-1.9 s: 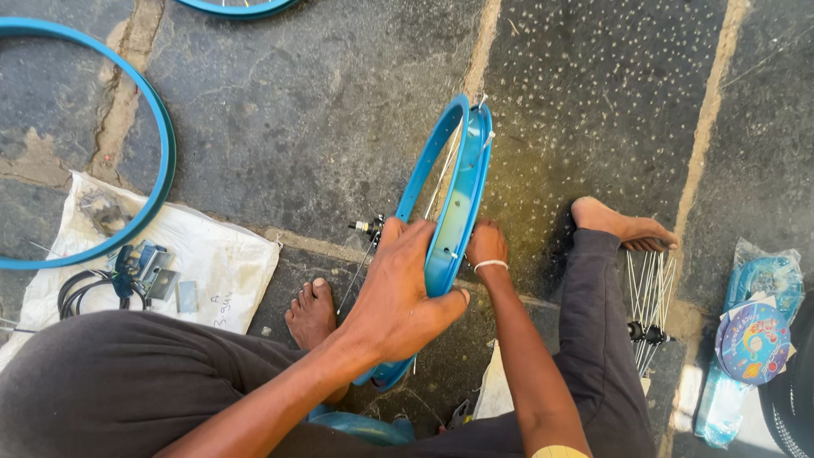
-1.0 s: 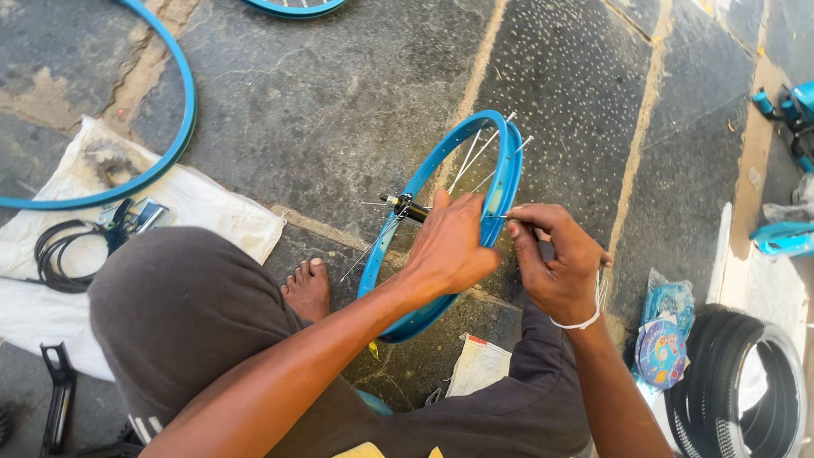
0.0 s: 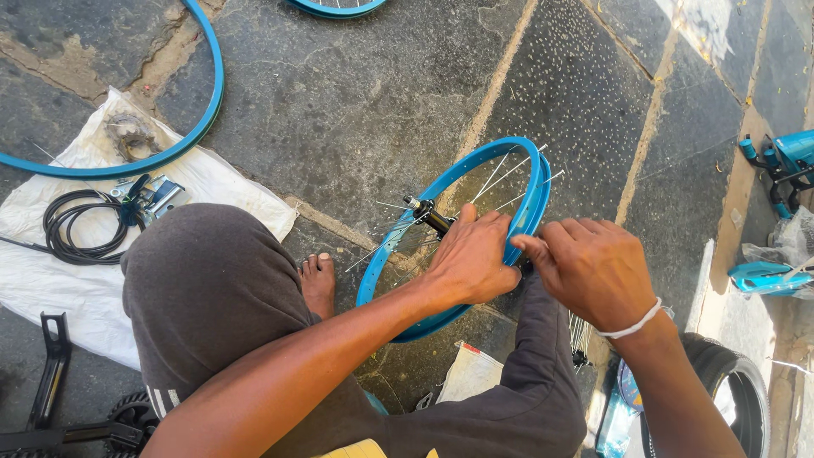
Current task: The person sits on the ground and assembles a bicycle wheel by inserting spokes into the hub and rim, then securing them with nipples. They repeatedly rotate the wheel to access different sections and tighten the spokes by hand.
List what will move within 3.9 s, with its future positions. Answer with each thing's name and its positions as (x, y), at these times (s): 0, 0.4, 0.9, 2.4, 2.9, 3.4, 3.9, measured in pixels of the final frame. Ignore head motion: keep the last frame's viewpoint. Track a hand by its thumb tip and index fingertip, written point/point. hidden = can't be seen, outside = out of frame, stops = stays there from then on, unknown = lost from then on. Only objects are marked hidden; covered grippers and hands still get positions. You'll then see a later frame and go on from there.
partly laced blue bicycle wheel: (452, 235) (454, 235) (455, 232) (424, 187) (457, 196) (457, 202) (455, 209)
left hand: (504, 270)/(501, 246) (509, 266)/(506, 237) (487, 265)/(485, 240) (453, 230)/(437, 203) (463, 257)/(466, 207) (461, 249)/(455, 218) (464, 254)/(451, 229)
right hand: (519, 244)/(551, 250) (524, 254)/(532, 238) (542, 230)/(560, 210) (409, 207)/(407, 217) (438, 206)/(427, 192) (431, 217)/(428, 198) (438, 235)/(441, 234)

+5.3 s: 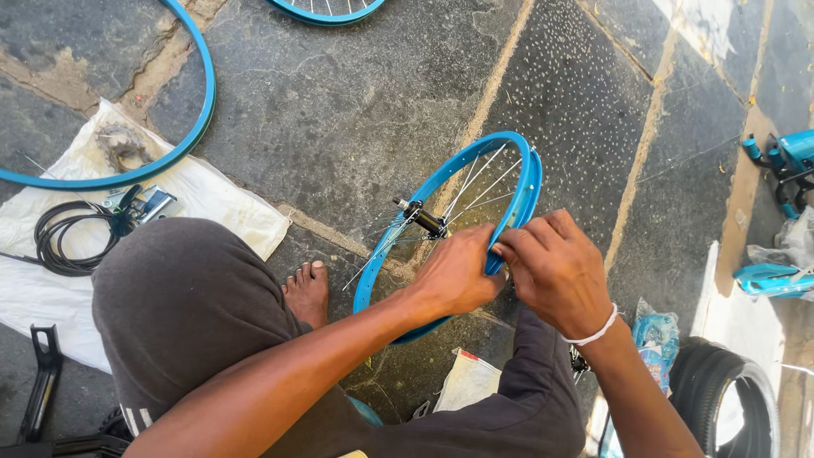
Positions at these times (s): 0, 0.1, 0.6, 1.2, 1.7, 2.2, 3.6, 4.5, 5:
partly laced blue bicycle wheel: (446, 233) (446, 233) (447, 236) (451, 235) (448, 236) (448, 235) (478, 216) (456, 243) (480, 247)
left hand: (499, 275)/(498, 244) (496, 270)/(498, 243) (505, 275)/(503, 244) (509, 279)/(496, 255) (508, 279)/(501, 248) (508, 275)/(509, 246) (502, 283)/(493, 237) (490, 297)/(501, 252) (501, 296)/(496, 257)
right hand: (502, 250)/(504, 239) (501, 254)/(507, 239) (505, 256)/(512, 245) (511, 255)/(517, 246) (511, 255)/(514, 245) (506, 258)/(509, 244) (538, 223)/(532, 216) (504, 268)/(510, 249) (512, 256)/(519, 256)

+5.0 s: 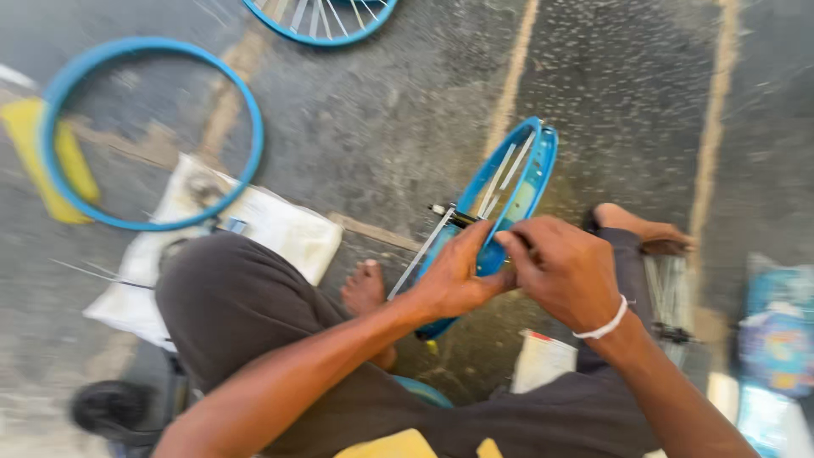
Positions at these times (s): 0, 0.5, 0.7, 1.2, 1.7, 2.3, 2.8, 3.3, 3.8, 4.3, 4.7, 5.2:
partly laced blue bicycle wheel: (481, 229) (476, 234) (476, 227) (468, 224) (464, 221) (471, 224) (471, 223) (458, 198) (469, 209) (463, 209) (478, 213) (494, 221)
left hand: (512, 277)/(505, 237) (424, 252)/(423, 217) (411, 249)/(410, 215) (404, 241)/(403, 210) (403, 242)/(400, 208) (402, 249)/(400, 210) (406, 247)/(404, 211) (396, 184)/(392, 169) (390, 226)/(384, 195) (429, 213)/(427, 205) (419, 232)/(418, 208) (417, 215)/(418, 201)
right hand: (510, 234)/(521, 233) (435, 256)/(418, 230) (423, 259)/(402, 239) (406, 250)/(390, 245) (397, 249)/(388, 242) (415, 253)/(402, 208) (411, 258)/(400, 238) (476, 185)/(480, 157) (505, 196)/(501, 175) (504, 194)/(500, 174) (503, 198)/(501, 176) (521, 203)/(522, 193)

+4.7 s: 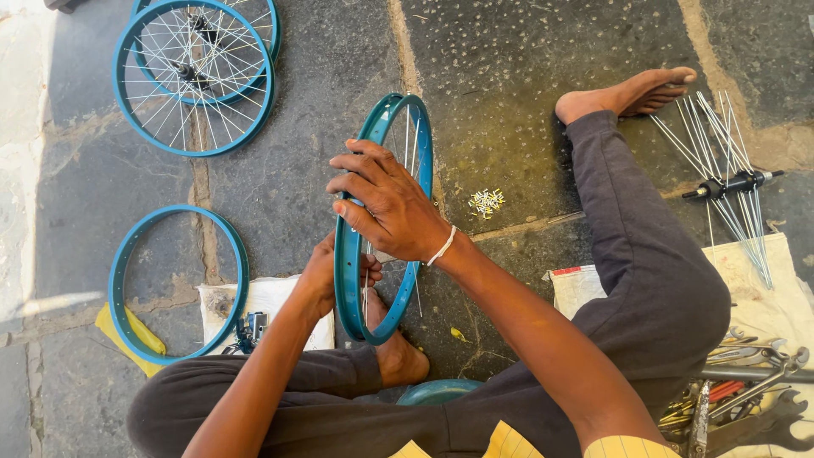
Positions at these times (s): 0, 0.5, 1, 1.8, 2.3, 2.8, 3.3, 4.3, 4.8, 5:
partly laced blue bicycle wheel: (384, 216) (395, 216) (389, 219) (381, 202) (377, 200) (381, 198) (381, 198) (355, 219) (365, 212) (371, 210)
left hand: (368, 255)/(365, 233) (347, 246)/(353, 230) (343, 157)/(352, 170) (398, 253)/(365, 220) (395, 256)/(364, 223) (397, 254)/(370, 230) (390, 247)/(368, 229) (386, 277)/(364, 235) (404, 267)/(384, 250) (416, 264)/(392, 242)
right hand: (342, 210)/(337, 191) (354, 205)/(364, 192) (342, 196)/(352, 184) (405, 241)/(400, 227) (409, 216)/(413, 213) (405, 234)/(406, 225) (414, 229)/(425, 236) (490, 231)/(490, 220) (482, 205)/(480, 202) (447, 203)/(439, 195)

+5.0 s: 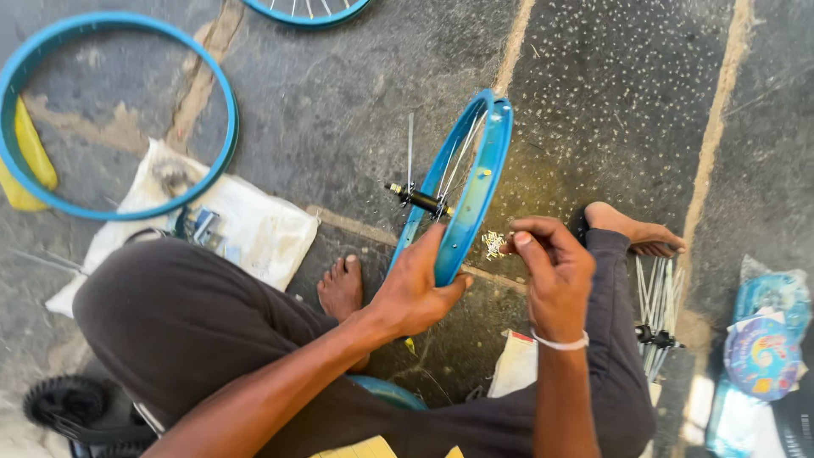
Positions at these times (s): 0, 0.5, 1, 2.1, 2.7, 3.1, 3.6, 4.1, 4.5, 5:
partly laced blue bicycle wheel: (448, 204) (435, 216) (435, 216) (444, 218) (443, 218) (439, 218) (438, 216) (453, 181) (451, 191) (445, 214)
left hand: (466, 279)/(452, 246) (473, 285)/(458, 254) (473, 281)/(468, 250) (486, 276)/(480, 236) (481, 280)/(478, 241) (481, 275)/(474, 245) (478, 304)/(462, 241) (441, 261)/(431, 217) (443, 273)/(422, 243) (466, 282)/(457, 244)
right hand: (519, 240)/(516, 229) (471, 253)/(472, 228) (457, 255)/(467, 249) (480, 255)/(487, 236) (477, 255)/(488, 244) (466, 256)/(478, 248) (471, 242)/(481, 231) (500, 266)/(502, 263) (479, 268)/(484, 266) (540, 238)/(531, 229)

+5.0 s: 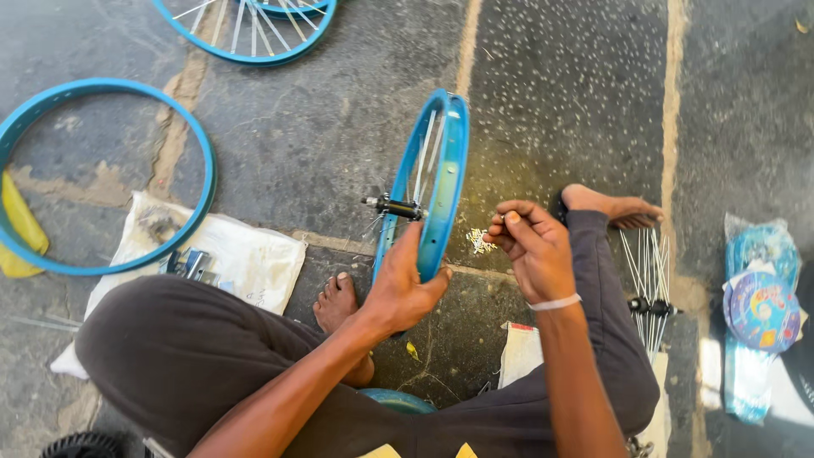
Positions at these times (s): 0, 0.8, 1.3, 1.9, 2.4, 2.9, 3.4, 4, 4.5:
partly laced blue bicycle wheel: (420, 207) (399, 206) (391, 205) (391, 203) (403, 203) (400, 202) (410, 204) (410, 199) (407, 198)
left hand: (448, 268)/(435, 233) (394, 256)/(388, 256) (343, 259)/(350, 264) (345, 257)/(347, 267) (333, 218)/(326, 228) (313, 209)/(318, 223) (328, 221)/(323, 212) (330, 224)/(324, 201) (334, 221)/(330, 201)
right hand: (513, 219)/(504, 212) (475, 189)/(480, 187) (388, 219)/(391, 215) (426, 195)/(421, 199) (344, 222)/(342, 238) (338, 221)/(340, 233) (339, 225)/(330, 237) (350, 231)/(333, 214) (337, 220)/(318, 213)

